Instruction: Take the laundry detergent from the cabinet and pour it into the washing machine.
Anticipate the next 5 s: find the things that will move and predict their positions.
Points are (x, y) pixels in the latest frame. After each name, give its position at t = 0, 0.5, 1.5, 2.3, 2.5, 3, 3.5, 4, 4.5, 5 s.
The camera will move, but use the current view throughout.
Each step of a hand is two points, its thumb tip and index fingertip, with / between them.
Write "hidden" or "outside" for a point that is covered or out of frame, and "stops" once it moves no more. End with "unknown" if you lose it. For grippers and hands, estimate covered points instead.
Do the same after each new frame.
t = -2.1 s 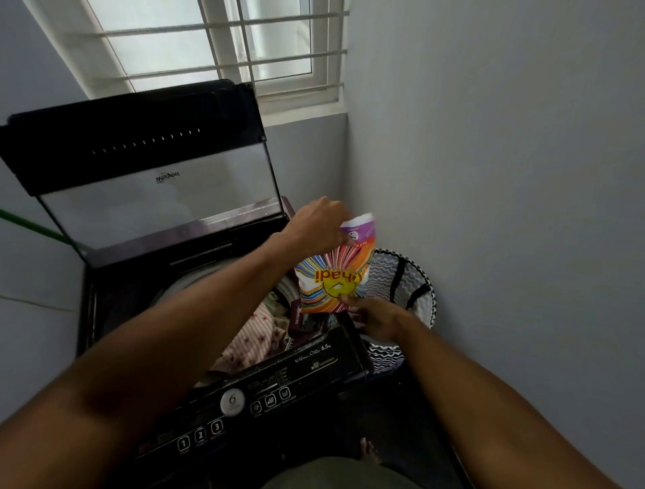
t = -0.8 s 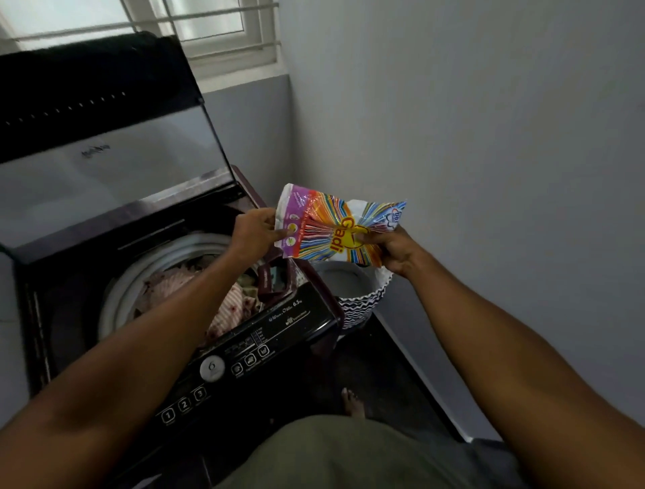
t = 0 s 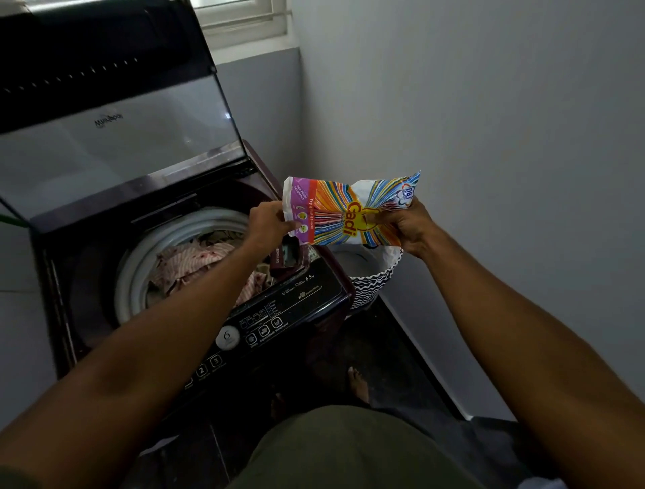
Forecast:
colorful detergent packet: (347, 213) (339, 210) (334, 212) (332, 207) (333, 205) (330, 205) (330, 203) (330, 201) (329, 200) (327, 206)
right hand: (364, 223)/(370, 202) (359, 219)/(366, 194) (356, 222)/(365, 192) (354, 213)/(363, 184) (355, 212)/(364, 184) (353, 209)/(363, 182) (353, 207)/(363, 180) (354, 204)/(364, 178) (352, 202)/(362, 176) (353, 208)/(356, 178)

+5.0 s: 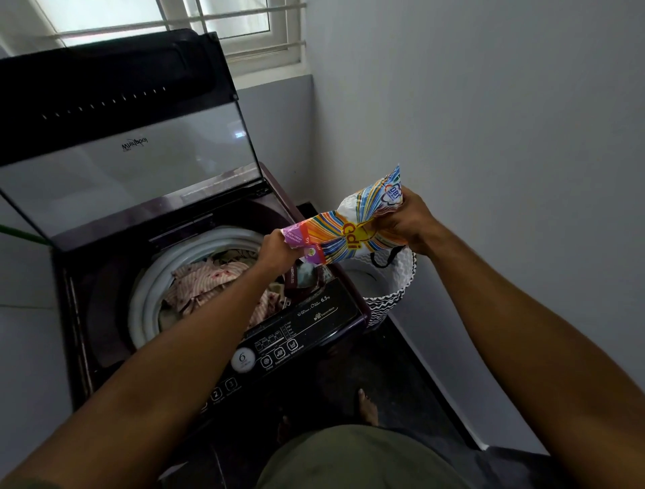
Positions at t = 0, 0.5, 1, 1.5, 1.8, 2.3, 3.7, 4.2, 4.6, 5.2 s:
colorful detergent packet: (344, 228) (345, 226) (348, 226) (364, 226) (361, 211) (326, 207) (324, 218) (321, 216) (302, 194) outside
left hand: (310, 252)/(301, 239) (310, 249)/(303, 236) (310, 249)/(304, 232) (319, 238)/(314, 218) (324, 201)/(317, 156) (324, 162)/(344, 109) (310, 208)/(293, 215) (304, 229)/(296, 248) (286, 207)/(291, 230) outside
right hand: (369, 230)/(373, 201) (369, 228)/(373, 199) (371, 231)/(377, 203) (383, 235)/(385, 214) (382, 226)/(376, 212) (335, 247)/(334, 251) (340, 231)/(327, 215) (330, 222)/(324, 229) (323, 227)/(313, 215) outside

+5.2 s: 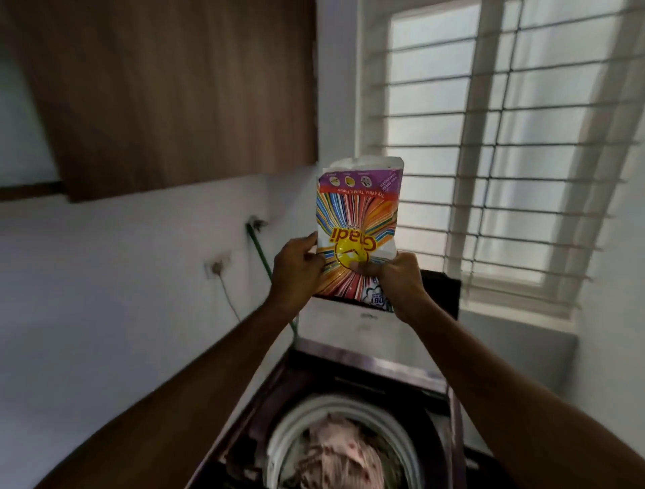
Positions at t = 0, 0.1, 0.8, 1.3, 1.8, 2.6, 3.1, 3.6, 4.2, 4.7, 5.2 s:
colorful detergent packet: (358, 230) (324, 199) outside outside outside outside outside outside hidden hidden hidden
left hand: (322, 259)/(328, 236) (294, 228)/(297, 207) outside outside outside outside outside outside unknown
right hand: (349, 269)/(356, 256) (318, 241)/(325, 228) outside outside outside outside outside outside unknown

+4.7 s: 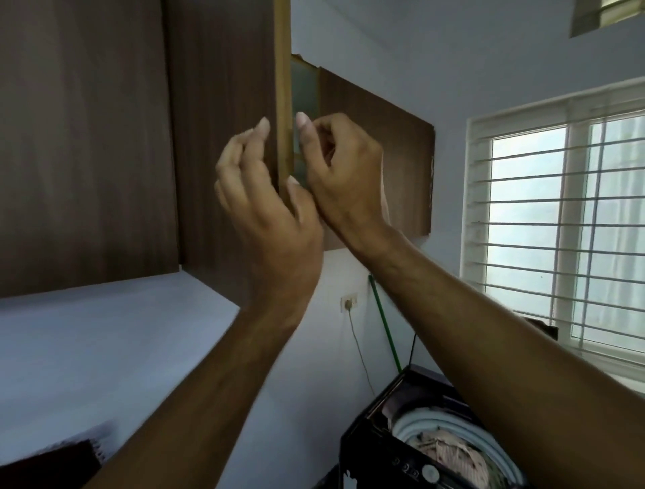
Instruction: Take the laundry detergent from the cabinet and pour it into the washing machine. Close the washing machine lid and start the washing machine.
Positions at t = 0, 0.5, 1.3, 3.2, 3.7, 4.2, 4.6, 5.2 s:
washing machine lid: (453, 363) (453, 363) (453, 363) (453, 363) (453, 363) (453, 363) (453, 363) (471, 340)
wooden cabinet door: (230, 121) (264, 139) (249, 148) (371, 227) stops
left hand: (291, 179)/(267, 132) (316, 182)/(325, 159) (341, 215)/(337, 191) (332, 226)/(335, 219) (391, 254)/(395, 249) (438, 283)/(441, 278) (449, 296)/(453, 292) (468, 308)/(470, 299)
right hand: (305, 122)/(310, 138) (344, 158)/(359, 134) (338, 204)/(366, 183) (348, 229)/(347, 225) (416, 252)/(415, 250) (472, 285)/(472, 279) (477, 299)/(479, 294) (479, 310)/(487, 299)

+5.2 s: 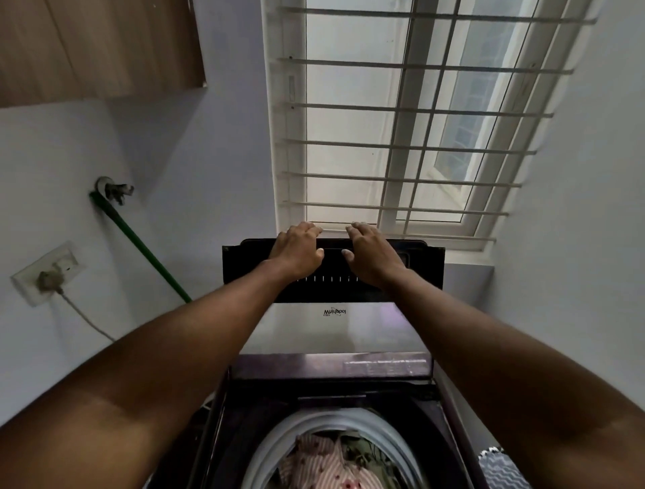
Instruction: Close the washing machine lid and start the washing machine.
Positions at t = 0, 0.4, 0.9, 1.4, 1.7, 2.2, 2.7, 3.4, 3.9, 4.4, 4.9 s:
washing machine lid: (334, 305) (334, 305) (339, 319) (350, 352) (342, 405) outside outside (339, 483) outside stops
left hand: (324, 248)/(320, 226) (319, 238)/(306, 241) (337, 264)/(312, 271) (353, 344)/(309, 340) (353, 445)/(324, 413) outside outside outside outside (105, 371)/(92, 348) (34, 299)/(22, 281)
right hand: (343, 249)/(351, 221) (331, 249)/(350, 237) (339, 264)/(357, 273) (346, 326)/(366, 330) (352, 454)/(376, 420) outside outside outside outside (163, 346)/(176, 324) (74, 290)/(85, 266)

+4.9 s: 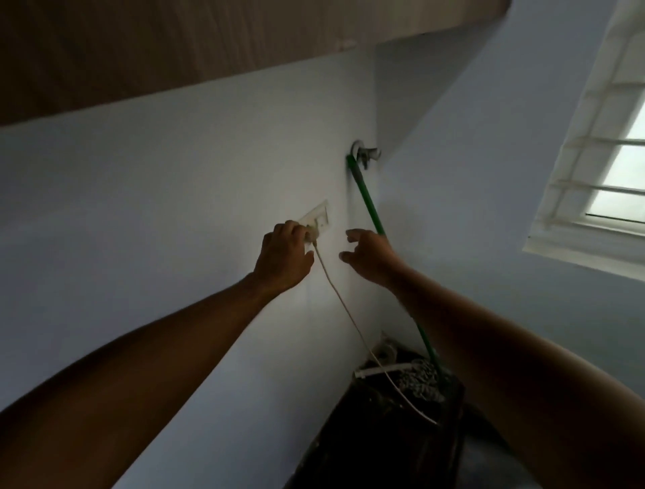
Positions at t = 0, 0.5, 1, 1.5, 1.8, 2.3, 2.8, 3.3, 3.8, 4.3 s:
left hand: (312, 254)/(305, 236) (308, 242)/(311, 220) (310, 241)/(313, 212) (331, 243)/(332, 216) (366, 257)/(367, 228) (478, 338)/(480, 307) outside/(571, 469) outside outside outside
right hand: (340, 253)/(348, 231) (320, 253)/(331, 228) (316, 252)/(322, 228) (339, 258)/(346, 230) (379, 278)/(386, 244) (528, 375)/(523, 330) outside/(633, 477) outside outside outside

